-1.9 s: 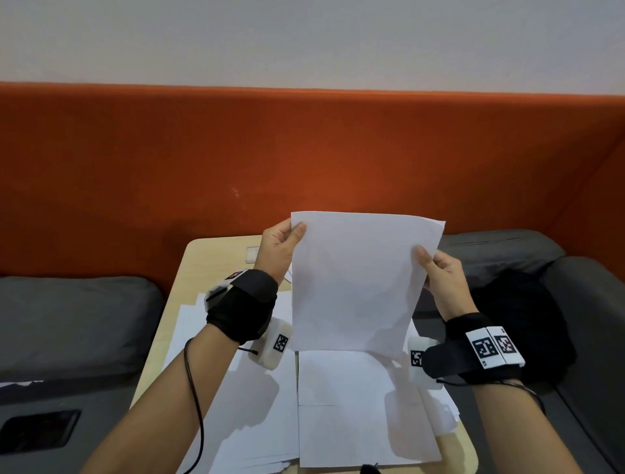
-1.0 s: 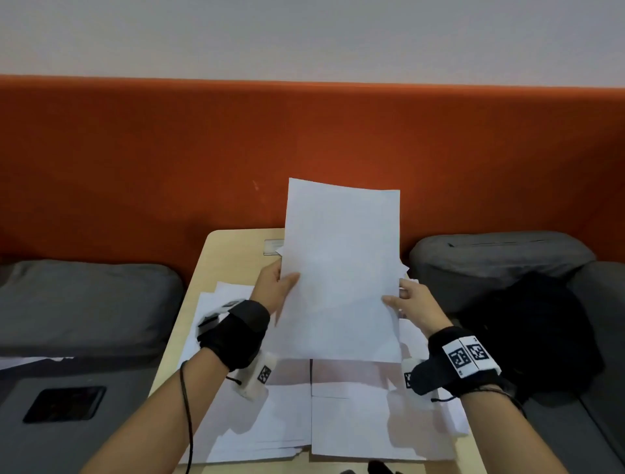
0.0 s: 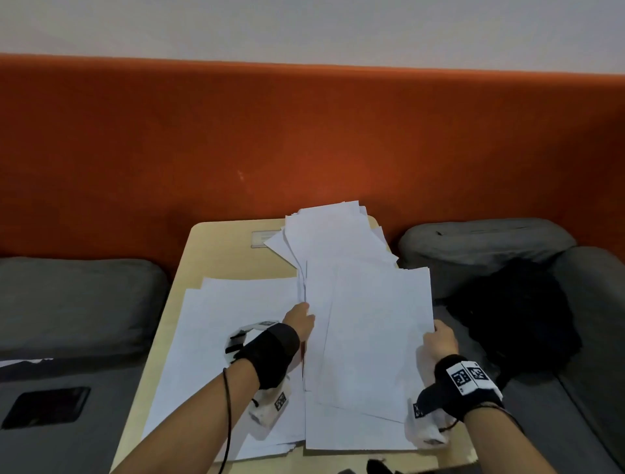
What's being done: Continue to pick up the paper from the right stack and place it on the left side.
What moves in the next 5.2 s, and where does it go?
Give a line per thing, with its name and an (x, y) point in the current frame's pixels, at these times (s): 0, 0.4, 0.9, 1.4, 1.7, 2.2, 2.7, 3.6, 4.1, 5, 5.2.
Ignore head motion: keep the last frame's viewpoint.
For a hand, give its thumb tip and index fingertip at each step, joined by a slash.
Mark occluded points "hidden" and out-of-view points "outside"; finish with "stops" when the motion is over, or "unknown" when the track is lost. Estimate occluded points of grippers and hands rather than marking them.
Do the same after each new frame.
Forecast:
bundle of white paper: (371, 340) (369, 340) (370, 340) (368, 334) (368, 330) (364, 312) (376, 307) (360, 328) (348, 346) (356, 302) (367, 252)
left hand: (310, 315)/(303, 313) (319, 312)/(309, 296) (315, 311)/(305, 298) (319, 304)/(324, 294) (323, 298)/(317, 283) (318, 284)/(304, 276) (331, 258)/(341, 265) (298, 240)/(311, 241) (302, 302)/(287, 294) (329, 271)/(329, 264) (323, 234)/(328, 221)
right hand: (430, 338)/(422, 330) (426, 337)/(421, 332) (424, 335)/(423, 330) (416, 332)/(413, 331) (406, 326)/(406, 315) (403, 306)/(402, 299) (417, 295)/(411, 287) (395, 304)/(388, 301) (390, 325)/(395, 329) (391, 287)/(399, 277) (404, 255)/(403, 250)

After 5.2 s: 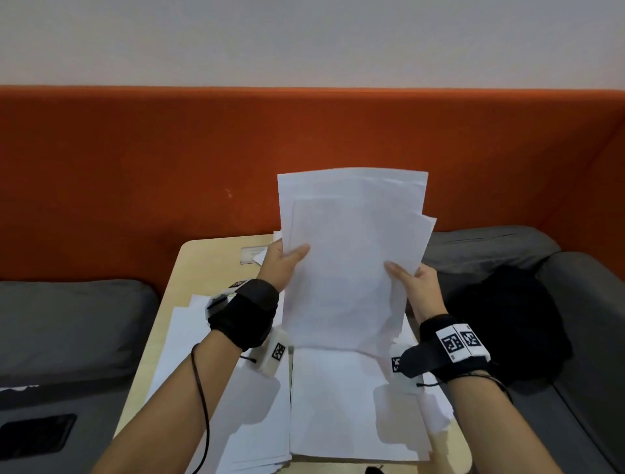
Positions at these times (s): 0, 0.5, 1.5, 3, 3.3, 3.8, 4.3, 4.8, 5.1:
bundle of white paper: (350, 264) (352, 272) (358, 269) (351, 273) (312, 252) (245, 364) (244, 370) (233, 278) (229, 244)
left hand: (306, 248)/(310, 235) (315, 234)/(317, 227) (310, 266)/(312, 258) (306, 270)/(306, 258) (263, 264)/(270, 252) (199, 354)/(185, 344) (200, 346)/(178, 337) (188, 276)/(173, 248) (175, 233)/(149, 213)
right hand: (386, 266)/(385, 261) (391, 243)/(394, 238) (421, 215)/(408, 221) (378, 271)/(378, 263) (351, 271)/(350, 255) (282, 375)/(288, 363) (284, 382)/(289, 364) (268, 298)/(275, 283) (268, 254)/(267, 249)

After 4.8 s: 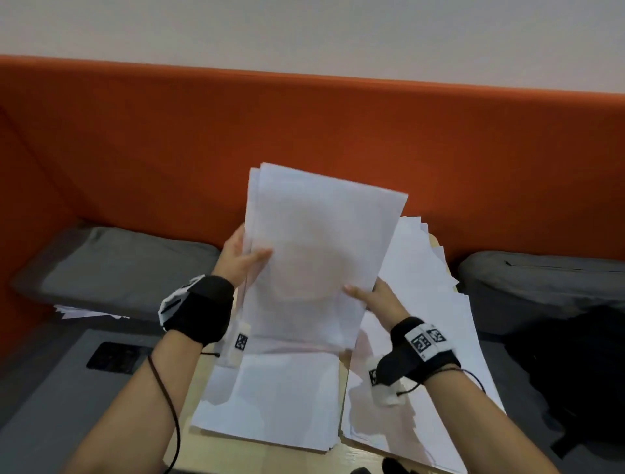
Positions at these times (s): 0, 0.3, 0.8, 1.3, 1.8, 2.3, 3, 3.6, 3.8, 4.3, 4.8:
bundle of white paper: (312, 260) (319, 228) (317, 265) (324, 248) (332, 231) (352, 265) (364, 265) (368, 269) (350, 279) (322, 346) (321, 353)
left hand: (276, 251)/(266, 223) (274, 210)/(255, 188) (276, 201)/(265, 192) (248, 176)/(266, 188) (270, 204)/(277, 194) (305, 243)/(303, 228) (320, 240)/(318, 230) (319, 249)/(323, 236) (303, 247)/(311, 236) (284, 310)/(284, 297) (287, 317)/(282, 309)
right hand: (341, 286)/(348, 273) (354, 244)/(353, 238) (359, 237)/(360, 232) (384, 210)/(369, 221) (378, 240)/(370, 236) (389, 268)/(385, 264) (399, 268)/(394, 268) (408, 260)/(404, 255) (388, 280)/(387, 268) (368, 334)/(377, 325) (432, 364)/(473, 351)

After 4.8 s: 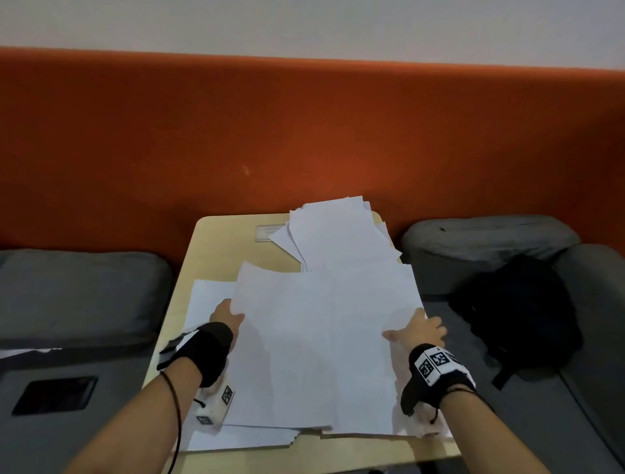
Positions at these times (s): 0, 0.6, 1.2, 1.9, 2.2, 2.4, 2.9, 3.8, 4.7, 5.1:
few white paper sheets: (376, 347) (374, 347) (366, 350) (357, 350) (357, 347) (360, 349) (359, 349) (351, 336) (352, 197) (280, 332)
right hand: (385, 334)/(419, 315) (382, 333)/(418, 315) (384, 333)/(412, 322) (383, 327)/(396, 321) (382, 328)/(396, 321) (381, 331)/(400, 326) (381, 331)/(399, 324) (386, 318)/(392, 312) (397, 213)/(396, 208) (330, 314)/(330, 304)

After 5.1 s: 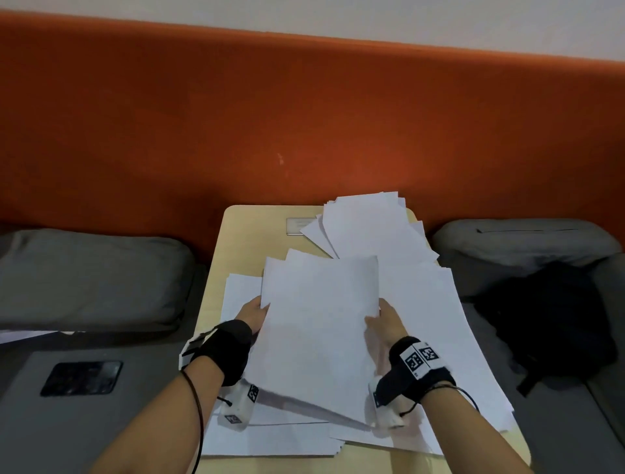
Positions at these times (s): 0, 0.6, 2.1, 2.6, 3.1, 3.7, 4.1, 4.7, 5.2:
bundle of white paper: (312, 347) (317, 340) (332, 262) (341, 237) (335, 259) (317, 324) stops
white paper sheet: hidden hidden hidden hidden (406, 368) (396, 358) (395, 362) (393, 365) (388, 368)
left hand: (276, 302)/(272, 301) (279, 305)/(274, 304) (287, 208)/(283, 198) (284, 208)/(287, 203) (296, 249)/(296, 233) (275, 306)/(274, 292) stops
right hand: (369, 318)/(368, 306) (368, 329)/(365, 315) (427, 196)/(386, 216) (371, 262)/(367, 258) (365, 288)/(369, 278) (405, 335)/(443, 331) (406, 337)/(449, 331) (409, 338)/(443, 333) (409, 341)/(433, 333)

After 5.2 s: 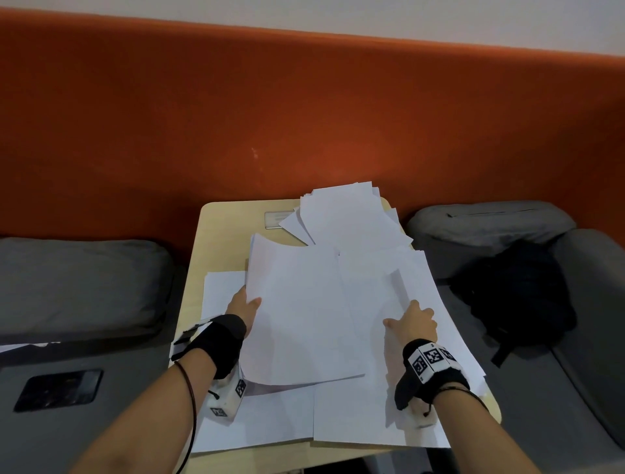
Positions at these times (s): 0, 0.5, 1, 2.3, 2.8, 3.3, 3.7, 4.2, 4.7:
bundle of white paper: (299, 311) (299, 312) (292, 351) (301, 314) (301, 314) (301, 314) (298, 316) (297, 323) (304, 316)
white paper sheet: (369, 347) (395, 276) (335, 247) (300, 313) hidden hidden hidden hidden hidden
few white paper sheets: hidden (387, 387) (387, 387) (378, 327) (377, 329) (372, 329) (401, 216) (320, 286) (314, 306)
left hand: (257, 300)/(254, 288) (257, 299)/(255, 289) (266, 295)/(262, 289) (260, 297)/(256, 291) (259, 298)/(255, 292) (259, 298)/(255, 292) (260, 298)/(256, 292) (251, 281)/(250, 291) (264, 300)/(258, 289)
right hand: (388, 320)/(410, 311) (435, 258)/(438, 252) (381, 233)/(382, 217) (365, 304)/(407, 294) (377, 310)/(418, 298) (395, 307)/(404, 291) (444, 210)/(449, 195) (365, 263)/(357, 250) (362, 305)/(360, 297)

